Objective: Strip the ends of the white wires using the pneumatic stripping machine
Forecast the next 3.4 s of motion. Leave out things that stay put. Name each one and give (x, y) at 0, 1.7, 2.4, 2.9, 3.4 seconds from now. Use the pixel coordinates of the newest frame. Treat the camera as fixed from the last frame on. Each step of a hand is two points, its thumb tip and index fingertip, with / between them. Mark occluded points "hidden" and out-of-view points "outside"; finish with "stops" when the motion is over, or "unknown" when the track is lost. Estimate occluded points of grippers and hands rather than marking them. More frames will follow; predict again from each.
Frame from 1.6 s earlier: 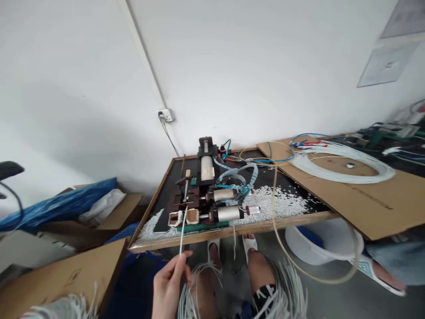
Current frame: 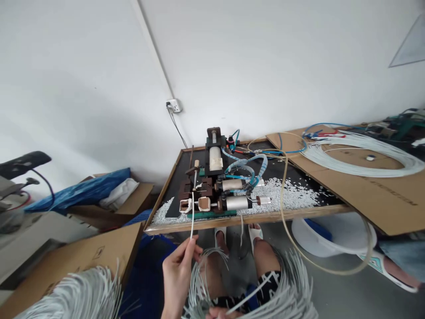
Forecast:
bundle of white wires: (276, 306) (278, 308) (281, 300) (288, 293) (277, 310)
single white wire: hidden (240, 280) (192, 221) (191, 220) (224, 245)
left hand: (194, 239)/(197, 237) (238, 282)/(236, 301) (196, 222)/(199, 228) (194, 222)/(197, 224) (216, 262)/(217, 243)
right hand: (245, 244)/(243, 245) (257, 235)/(256, 237) (257, 245)/(256, 246) (255, 247)/(253, 248) (244, 255)/(241, 251)

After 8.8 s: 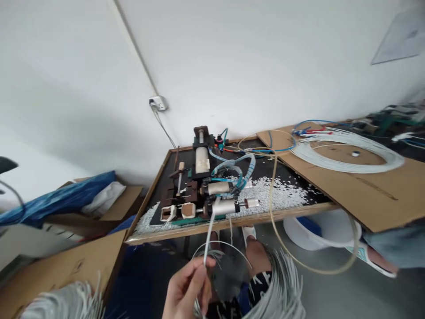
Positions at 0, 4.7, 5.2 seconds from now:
bundle of white wires: (276, 300) (278, 284) (276, 283)
left hand: (206, 264)/(214, 268) (177, 237)/(181, 240) (176, 236)/(179, 232)
right hand: (245, 252)/(243, 243) (241, 259)/(237, 256) (228, 264)/(222, 258)

